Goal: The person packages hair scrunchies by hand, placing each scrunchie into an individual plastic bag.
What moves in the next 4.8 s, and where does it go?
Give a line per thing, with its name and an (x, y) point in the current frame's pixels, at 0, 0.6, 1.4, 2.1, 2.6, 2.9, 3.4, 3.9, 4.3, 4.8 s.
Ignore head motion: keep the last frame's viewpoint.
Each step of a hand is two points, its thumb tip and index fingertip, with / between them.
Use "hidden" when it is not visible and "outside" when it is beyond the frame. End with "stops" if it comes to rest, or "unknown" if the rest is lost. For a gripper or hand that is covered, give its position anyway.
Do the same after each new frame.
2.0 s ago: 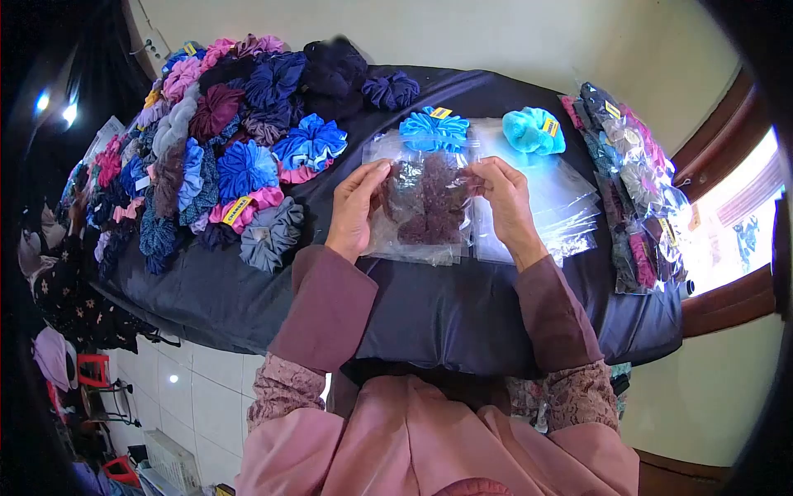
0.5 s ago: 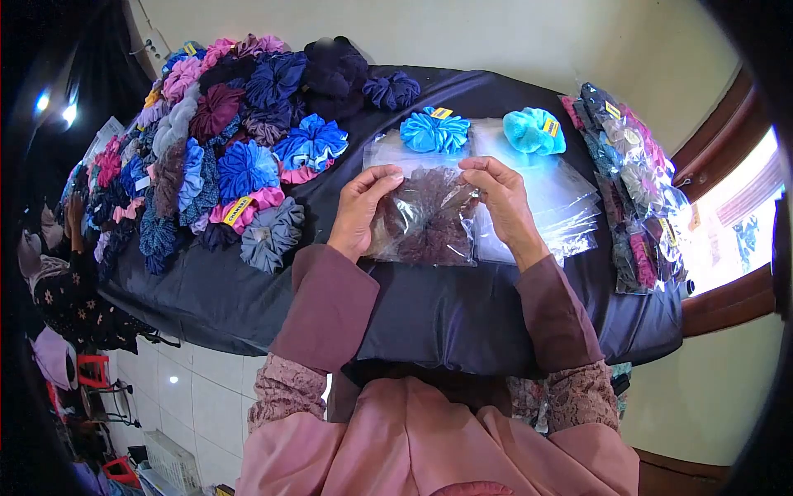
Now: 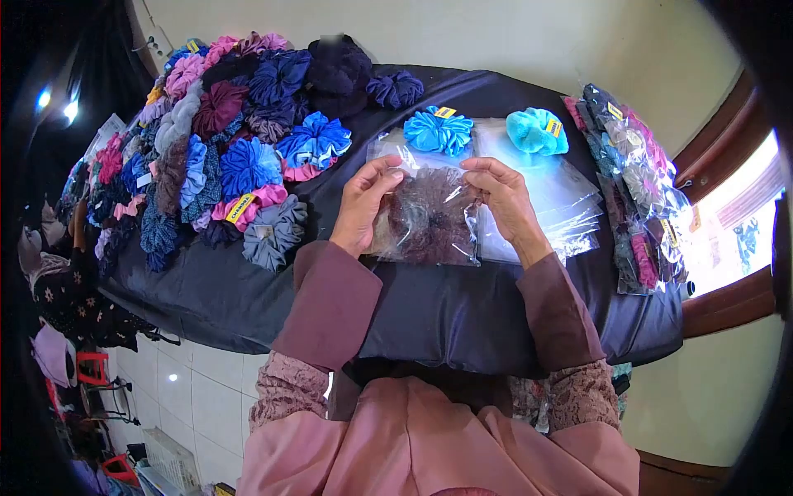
brown fluffy scrunchie in clear bag: (431, 217) (425, 221) (435, 219) (435, 204) (443, 170) (439, 174) (450, 175) (450, 181) (450, 181) (460, 217)
left hand: (398, 175)/(400, 162) (389, 177)/(393, 171) (399, 179)/(399, 170) (402, 171)/(403, 164) (403, 170)/(405, 158) (403, 177)/(408, 184) (431, 192)/(424, 181) (417, 177)/(420, 165) (423, 185)/(427, 166) (432, 207)/(442, 186)
right hand: (473, 176)/(464, 168) (475, 177)/(464, 179) (472, 183)/(464, 177) (481, 188)/(470, 173) (483, 200)/(472, 190) (457, 221)/(447, 209) (437, 239)/(428, 222) (481, 181)/(470, 173) (487, 181)/(476, 165) (500, 206)/(480, 152)

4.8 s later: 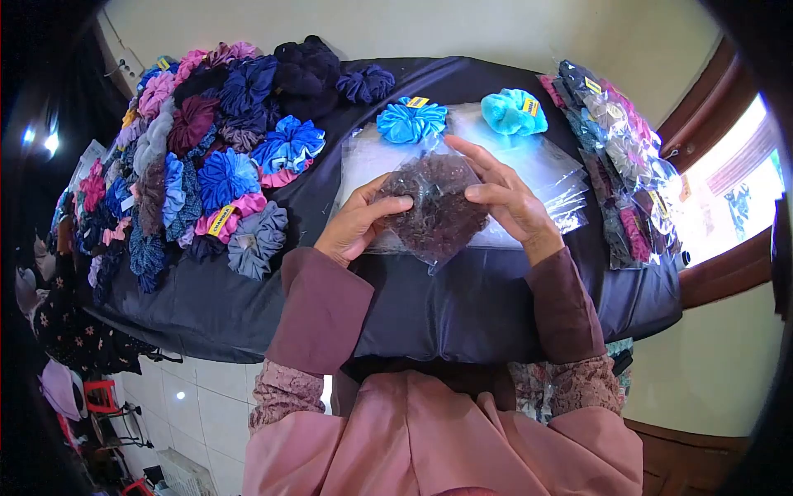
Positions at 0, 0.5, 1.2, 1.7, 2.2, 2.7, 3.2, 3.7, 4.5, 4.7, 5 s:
brown fluffy scrunchie in clear bag: (434, 207) (441, 215) (634, 232) (673, 299) (675, 277) (672, 272) (680, 279) (671, 281) stops
clear plastic bag: hidden hidden hidden hidden hidden hidden hidden (395, 193) (399, 170) (370, 150) (338, 146)
left hand: (407, 200)/(417, 177) (413, 207)/(424, 185) (403, 188)/(420, 165) (407, 188)/(422, 171) (407, 188)/(421, 171) (398, 181)/(412, 165) (323, 158)/(329, 151) (333, 167)/(340, 161) (399, 200)/(375, 152) (407, 206)/(378, 146) (339, 159)/(341, 149)
right hand: (476, 192)/(452, 139) (472, 205)/(449, 142) (665, 247)/(669, 210) (682, 311)/(684, 305) (682, 287)/(693, 287) (680, 281)/(691, 277) (660, 230)/(669, 216) (386, 201)/(382, 179) (414, 122)/(408, 125) (400, 131)/(386, 129) (396, 152)/(392, 143)

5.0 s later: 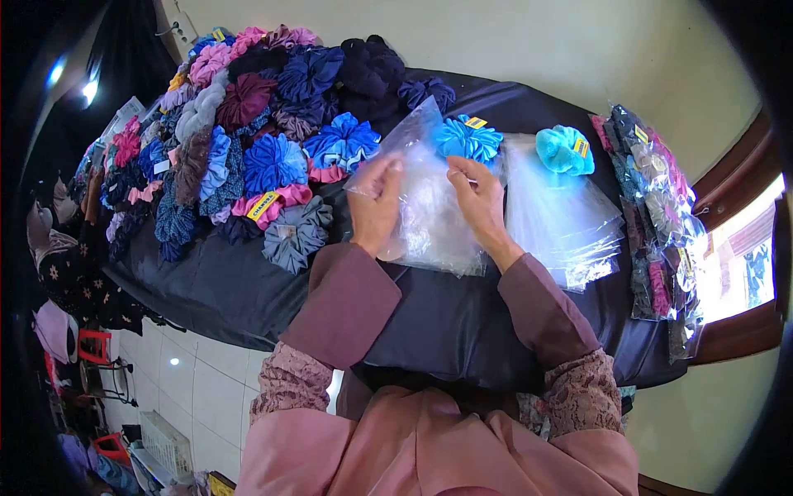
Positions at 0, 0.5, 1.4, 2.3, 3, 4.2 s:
two-tone blue scrunchie with heart tag: (342, 141) (345, 138) (399, 153) (416, 162) (409, 167) (434, 173)
clear plastic bag: (399, 155) (378, 158) (370, 124) (382, 128) (381, 128) (394, 141)
left hand: (398, 168)/(401, 158) (356, 170)/(349, 152) (358, 155)/(377, 147) (370, 158)/(388, 152) (366, 155)/(391, 140) (382, 156)/(404, 148)
right hand: (455, 172)/(451, 162) (448, 185)/(442, 176) (445, 176)/(456, 147) (436, 186)/(441, 164) (415, 209)/(425, 172) (448, 194)/(451, 169)

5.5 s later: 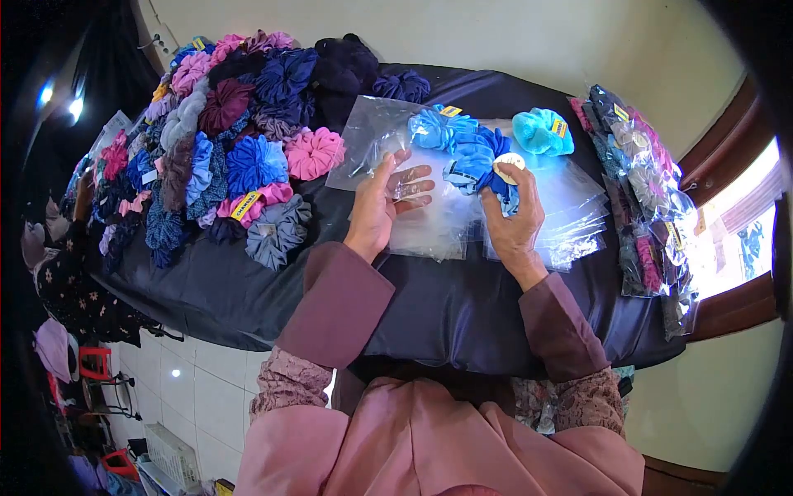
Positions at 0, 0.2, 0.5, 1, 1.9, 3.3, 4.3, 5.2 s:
two-tone blue scrunchie with heart tag: (475, 165) (485, 166) (487, 166) (480, 174) (457, 187) stops
clear plastic bag: (390, 149) (394, 149) (398, 150) (406, 153) (402, 159) (407, 160) (409, 172) (418, 176)
left hand: (386, 154)/(408, 154) (384, 153)/(412, 154) (392, 155)/(421, 156) (398, 158)/(428, 159) (387, 155)/(426, 154) (397, 156)/(430, 149) (384, 158)/(427, 151) (422, 174)/(447, 174)

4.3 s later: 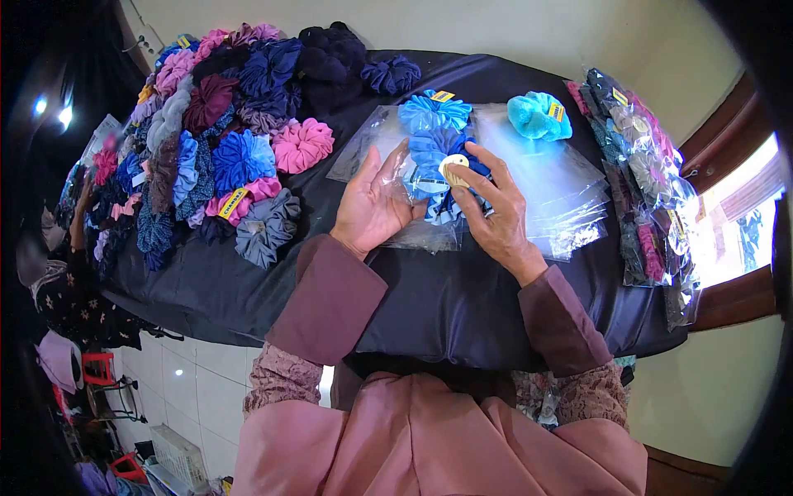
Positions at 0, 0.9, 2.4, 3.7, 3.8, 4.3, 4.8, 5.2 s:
two-tone blue scrunchie with heart tag: (444, 171) (446, 177) (437, 168) (419, 152) (420, 151) (433, 157) (437, 150) (451, 171)
clear plastic bag: (399, 161) (408, 165) (411, 152) (418, 154) (420, 155) (429, 157) (444, 136) (456, 153)
left hand: (372, 147)/(417, 139) (412, 163)/(439, 162) (421, 177)/(437, 167) (417, 172)/(443, 169) (399, 160)/(433, 153) (370, 148)/(404, 143) (408, 170)/(409, 147) (399, 166)/(407, 153)
right hand: (461, 189)/(457, 169) (459, 195)/(453, 166) (455, 206)/(459, 188) (448, 215)/(437, 200) (458, 209)/(448, 197) (503, 185)/(488, 178) (520, 159)/(503, 133) (499, 165)/(501, 141)

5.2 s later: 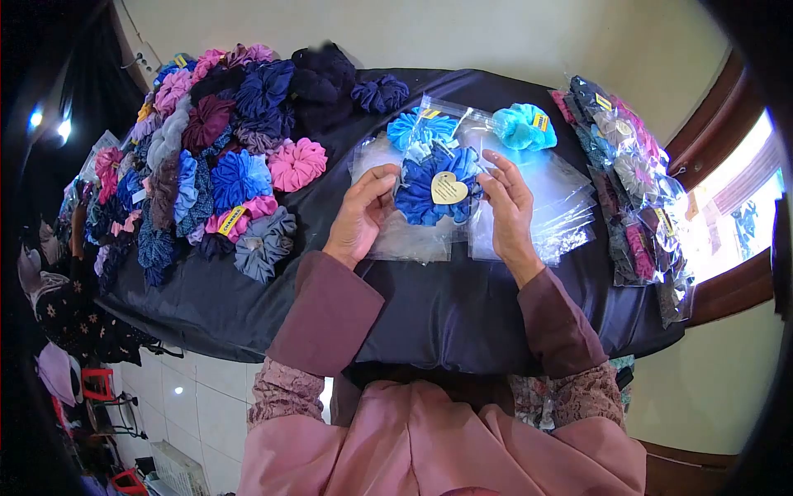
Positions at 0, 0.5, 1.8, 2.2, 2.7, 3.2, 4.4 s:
two-tone blue scrunchie with heart tag: (437, 185) (430, 202) (433, 221) (429, 228) (424, 232) (425, 234) (430, 227)
clear plastic bag: (441, 167) (429, 189) (435, 212) (429, 223) (424, 228) (426, 231) (430, 226)
left hand: (388, 182)/(395, 170) (393, 177)/(398, 168) (395, 181)/(398, 178) (398, 184)/(399, 174) (391, 181)/(394, 173) (396, 189)/(396, 179) (397, 195)/(395, 184)
right hand: (483, 177)/(484, 153) (474, 184)/(468, 168) (483, 173)/(477, 171) (472, 182)/(468, 175) (470, 184)/(466, 178) (466, 189)/(461, 177) (477, 187)/(470, 188)

